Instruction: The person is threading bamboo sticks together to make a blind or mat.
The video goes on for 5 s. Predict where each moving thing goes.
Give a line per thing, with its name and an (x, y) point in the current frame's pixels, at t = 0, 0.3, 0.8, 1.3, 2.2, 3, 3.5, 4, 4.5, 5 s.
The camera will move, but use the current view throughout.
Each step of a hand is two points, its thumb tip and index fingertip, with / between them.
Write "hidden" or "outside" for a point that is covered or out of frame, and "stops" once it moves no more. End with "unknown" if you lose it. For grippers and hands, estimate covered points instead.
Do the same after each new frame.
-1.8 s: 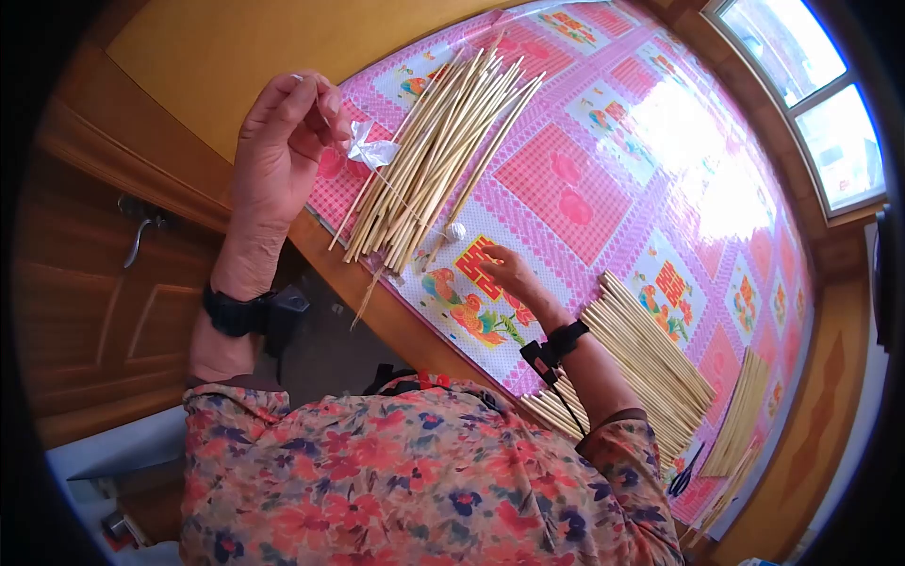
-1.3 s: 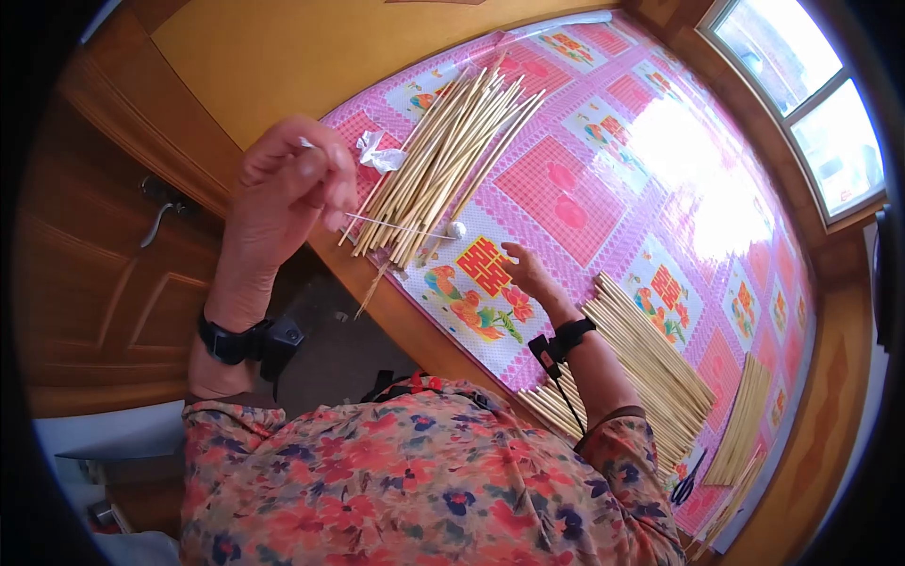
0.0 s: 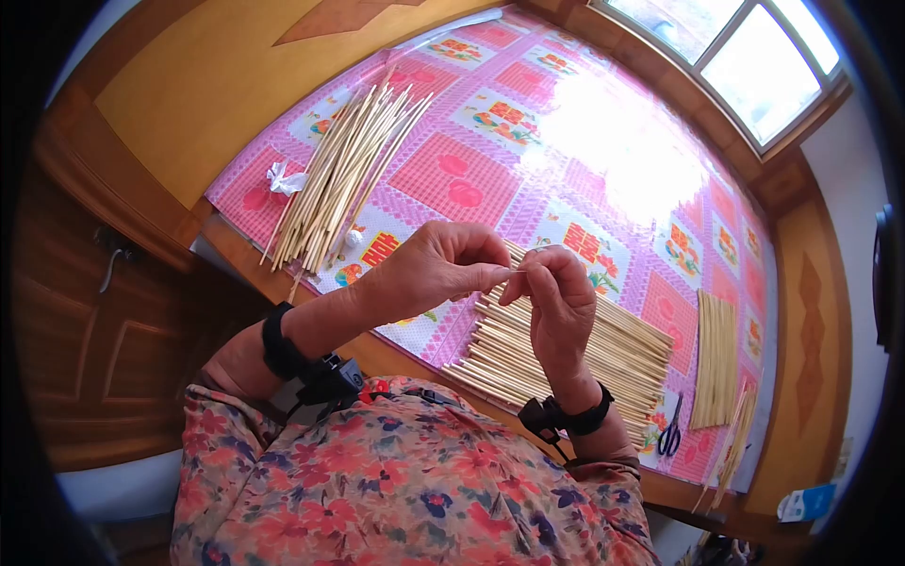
strand of white string: (515, 269) (509, 290) (350, 340) (297, 265) (476, 254) (483, 255) (476, 256) (473, 251) (458, 251) (454, 242)
left hand: (504, 273)/(510, 271) (490, 293)/(496, 284) outside/(426, 548) (299, 372)/(312, 366) (466, 248)/(475, 246) (473, 252)/(482, 255) (471, 250)/(485, 250) (456, 246)/(466, 248) (449, 247)/(462, 243) (439, 242)/(449, 241)
right hand: (535, 264)/(531, 266) (609, 255)/(596, 253) (509, 300)/(504, 305) (478, 275)/(473, 279) (475, 263)/(464, 227) (520, 225)/(511, 239) (485, 258)/(471, 234) (520, 215)/(508, 228) (463, 253)/(454, 235) (466, 223)/(464, 226)

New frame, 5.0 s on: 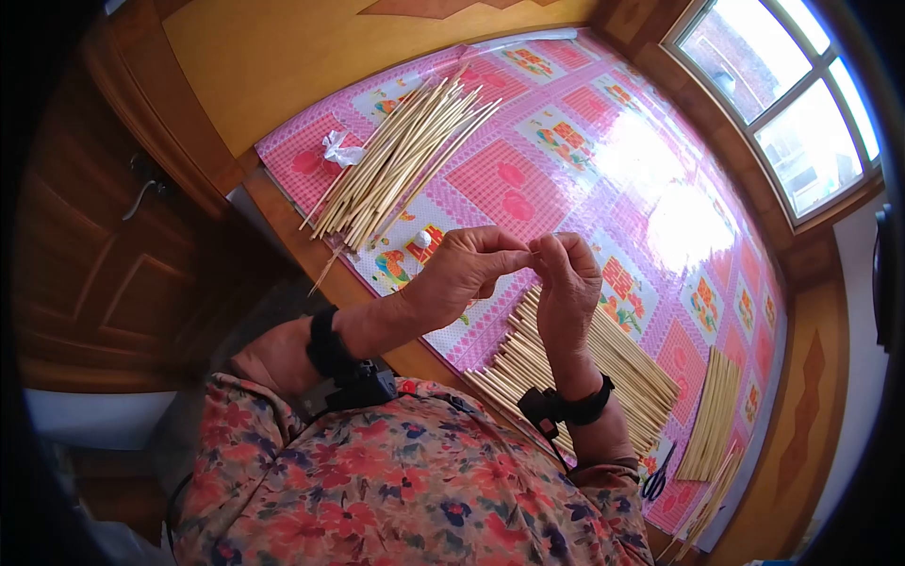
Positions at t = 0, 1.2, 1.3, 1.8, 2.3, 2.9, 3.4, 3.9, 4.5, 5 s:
metal needle: hidden hidden hidden (470, 289) (495, 292) (554, 300) (536, 303) (537, 319) (525, 269) (483, 277)
strand of white string: (534, 256) (477, 254) (452, 255) (406, 254) (468, 256) (552, 306) (525, 317) (538, 316) (510, 260) (483, 272)
left hand: (521, 254)/(529, 254) (468, 251)/(470, 249) (446, 251)/(449, 252) (398, 251)/(404, 249) (459, 250)/(465, 252) (542, 303)/(550, 308) (513, 304)/(521, 308) (522, 301)/(534, 305) (505, 259)/(506, 256) (480, 263)/(481, 267)
right hand: (550, 241)/(547, 243) (540, 227)/(534, 237) (502, 263)/(507, 265) (470, 300)/(469, 296) (515, 274)/(514, 278) (563, 306)/(555, 305) (546, 300)/(548, 299) (531, 330)/(538, 324) (523, 279)/(518, 276) (487, 280)/(484, 279)

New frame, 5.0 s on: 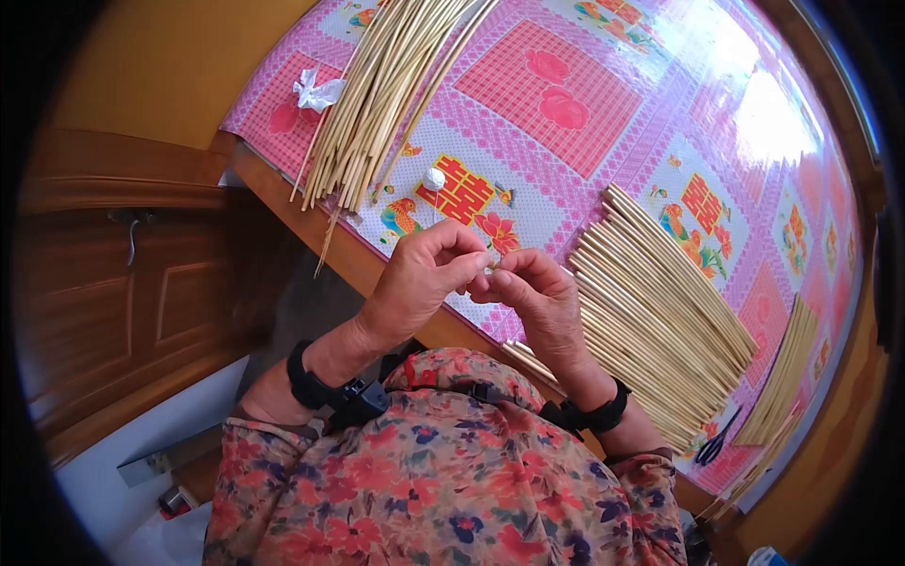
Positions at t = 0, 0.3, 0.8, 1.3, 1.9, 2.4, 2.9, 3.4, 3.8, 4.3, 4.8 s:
metal needle: (496, 263) (510, 254) (515, 255) hidden hidden hidden hidden (563, 355) stops
strand of white string: (489, 267) (505, 257) (505, 261) (395, 486) (467, 286) (538, 291) (553, 296) (614, 333) (585, 322) (609, 324) (597, 319)
left hand: (483, 253)/(486, 257) (499, 247)/(500, 255) (497, 253)/(498, 258) outside (450, 282)/(460, 281) (517, 288)/(530, 289) (546, 292)/(568, 287) (589, 330)/(606, 331) (585, 321)/(602, 320) (596, 319)/(613, 315) (596, 315)/(613, 311)
right hand: (501, 270)/(498, 264) (511, 267)/(507, 261) (518, 265)/(515, 262) (559, 289)/(556, 282) (531, 289)/(526, 282) (536, 303)/(534, 275) (565, 308)/(568, 276) (690, 327)/(659, 318) (590, 327)/(585, 286) (639, 315)/(630, 308) (604, 327)/(604, 283)

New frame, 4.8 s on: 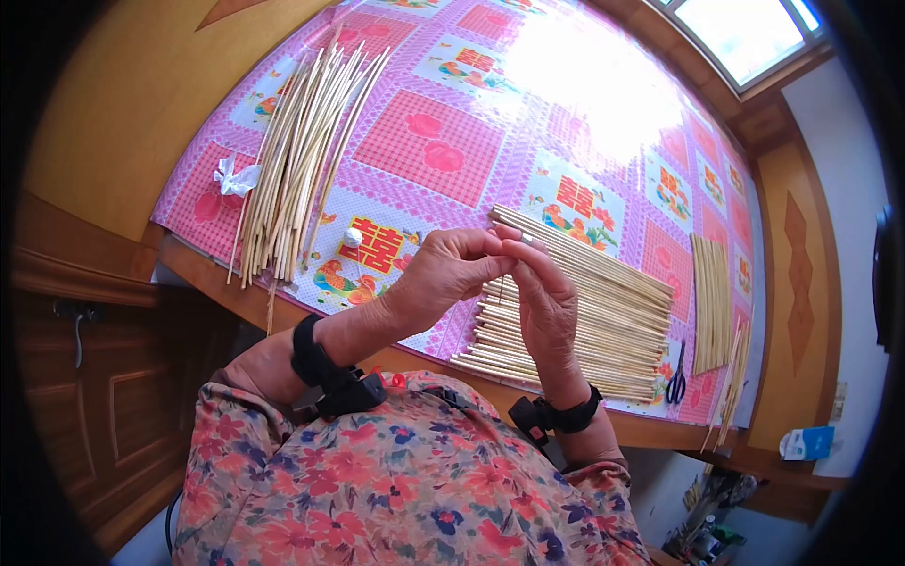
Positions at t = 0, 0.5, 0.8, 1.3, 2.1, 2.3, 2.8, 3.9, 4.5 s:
metal needle: (501, 290) (507, 291) (504, 291) (499, 288) (489, 284) (472, 278) hidden hidden (448, 241)
strand of white string: (513, 262) (517, 260) (519, 258) (520, 261) (512, 255) (496, 254) (455, 262) (453, 296) (404, 255)
left hand: (511, 255)/(522, 254) (512, 256)/(526, 253) (515, 255)/(526, 253) (511, 253)/(518, 255) (502, 248)/(510, 246) (483, 245)/(489, 243) (445, 256)/(450, 253) (446, 297)/(446, 295) (360, 252)/(342, 254)
right hand: (520, 265)/(508, 239) (527, 257)/(527, 254) (532, 254)/(531, 257) (559, 254)/(539, 243) (525, 239)/(519, 245) (535, 229)/(519, 234) (451, 275)/(443, 279) (458, 284)/(456, 285) (453, 241)/(452, 238)

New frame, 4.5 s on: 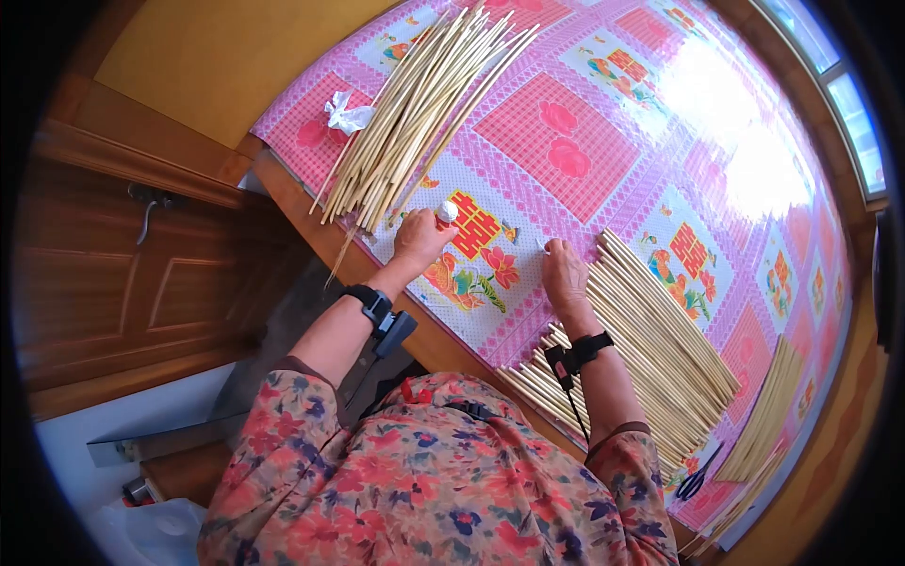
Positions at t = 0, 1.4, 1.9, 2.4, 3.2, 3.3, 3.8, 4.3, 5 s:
small ball of white string: (447, 211) (465, 227) (460, 262) (455, 302) stops
strand of white string: (495, 248) (433, 252) (276, 249) (347, 229) (346, 140) (333, 118) (348, 108) (355, 103) (418, 271)
left hand: (451, 228)/(433, 225) (396, 270)/(404, 262) (248, 238)/(264, 219) (316, 251)/(351, 210) (278, 113)/(290, 103) (299, 76)/(311, 61) (299, 53)/(312, 51) outside (332, 37)/(338, 21)
right hand: (550, 251)/(551, 248) (455, 243)/(457, 233) (482, 255)/(488, 250) (350, 247)/(355, 228) (418, 161)/(402, 167) (367, 163)/(368, 174) (407, 215)/(407, 226) (500, 297)/(502, 301) (487, 349)/(493, 344)

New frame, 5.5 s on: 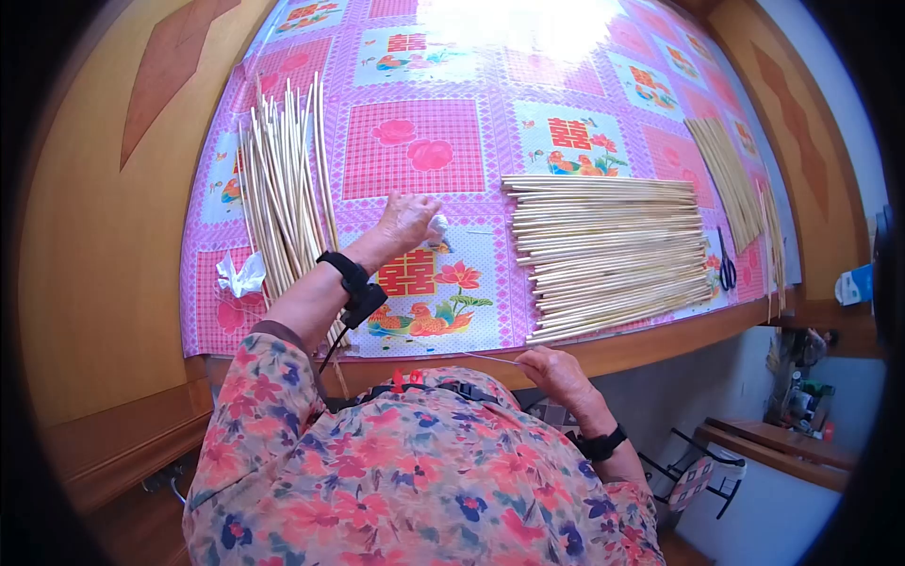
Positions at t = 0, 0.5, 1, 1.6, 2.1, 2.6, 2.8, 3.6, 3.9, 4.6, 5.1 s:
small ball of white string: (437, 225) (394, 203) (357, 185) (240, 219) (233, 219) stops
strand of white string: (492, 359) (477, 351) (465, 349) (456, 353) (443, 314) (510, 304) (517, 295) (566, 350) (598, 382) (604, 408) (604, 401)
left hand: (432, 227)/(436, 203) (416, 202)/(423, 195) (362, 192)/(355, 182) (238, 219)/(237, 216) (325, 212)/(324, 193) (485, 304)/(484, 302) (467, 298)/(467, 296) (557, 355)/(559, 334) (583, 393)/(584, 387) (584, 420)/(594, 412) (591, 417)/(598, 405)
right hand: (522, 364)/(522, 361) (512, 354)/(510, 351) (504, 352)/(499, 346) (488, 348)/(486, 343) (472, 317)/(470, 311) (542, 304)/(545, 298) (573, 289)/(574, 283) (573, 355)/(582, 348) (617, 366)/(625, 362) (600, 405)/(615, 392) (610, 387)/(619, 391)

